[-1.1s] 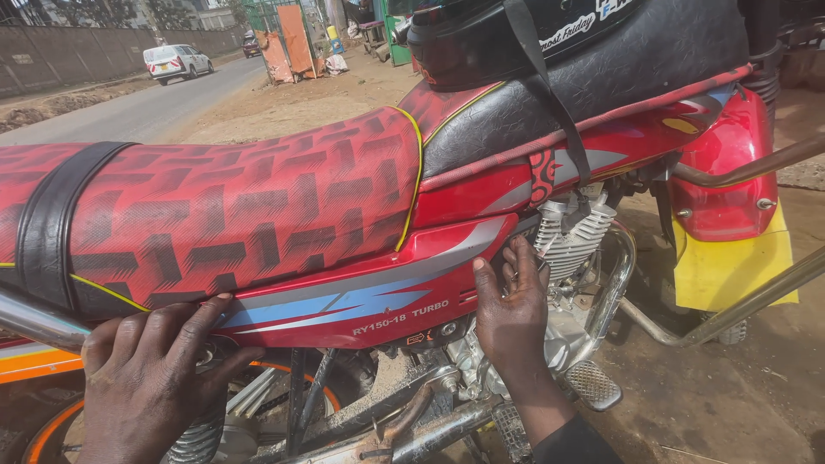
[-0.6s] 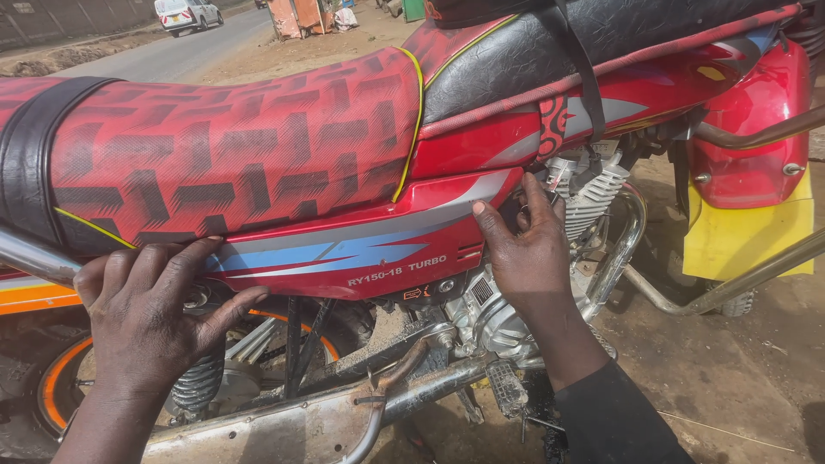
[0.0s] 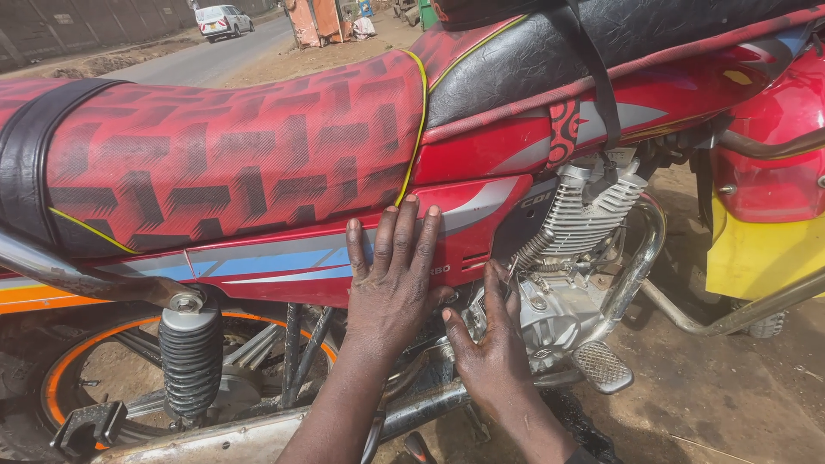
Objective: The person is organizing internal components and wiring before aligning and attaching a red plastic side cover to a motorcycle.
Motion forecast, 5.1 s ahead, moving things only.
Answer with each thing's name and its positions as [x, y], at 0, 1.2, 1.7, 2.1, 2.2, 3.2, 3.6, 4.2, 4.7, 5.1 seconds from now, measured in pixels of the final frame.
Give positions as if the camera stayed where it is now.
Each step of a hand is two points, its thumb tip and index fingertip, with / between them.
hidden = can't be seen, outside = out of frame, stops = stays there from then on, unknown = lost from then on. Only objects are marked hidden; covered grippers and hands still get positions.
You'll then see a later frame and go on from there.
red plastic motorcycle side cover: [355, 254] [414, 242] [414, 242] [414, 242] [414, 242] hidden hidden hidden hidden hidden
left hand: [447, 296]/[434, 212] [462, 295]/[430, 311] unknown
right hand: [450, 313]/[491, 262] [545, 339]/[522, 315] unknown

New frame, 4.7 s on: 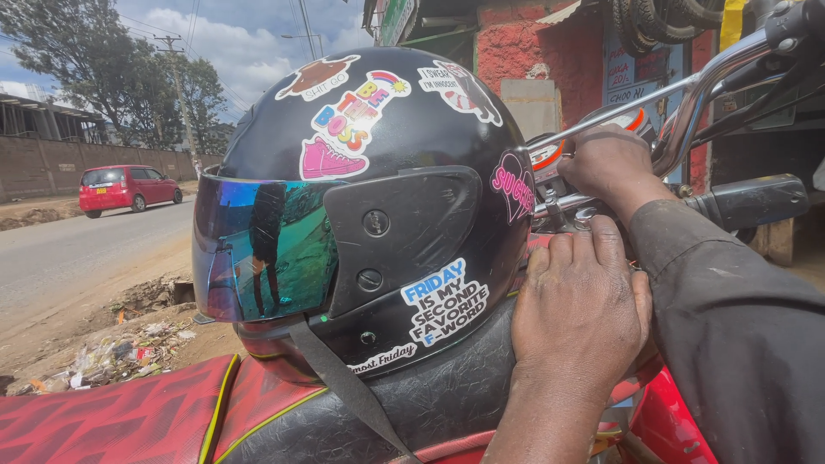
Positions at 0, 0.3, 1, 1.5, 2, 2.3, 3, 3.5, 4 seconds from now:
right hand: [566, 165]/[569, 167] [565, 167]/[579, 170] [580, 167]/[585, 169] [572, 161]/[559, 165] [568, 161]/[580, 168] [567, 160]/[581, 168] [580, 159]/[557, 162] [580, 159]/[554, 162] [563, 166]/[550, 159]

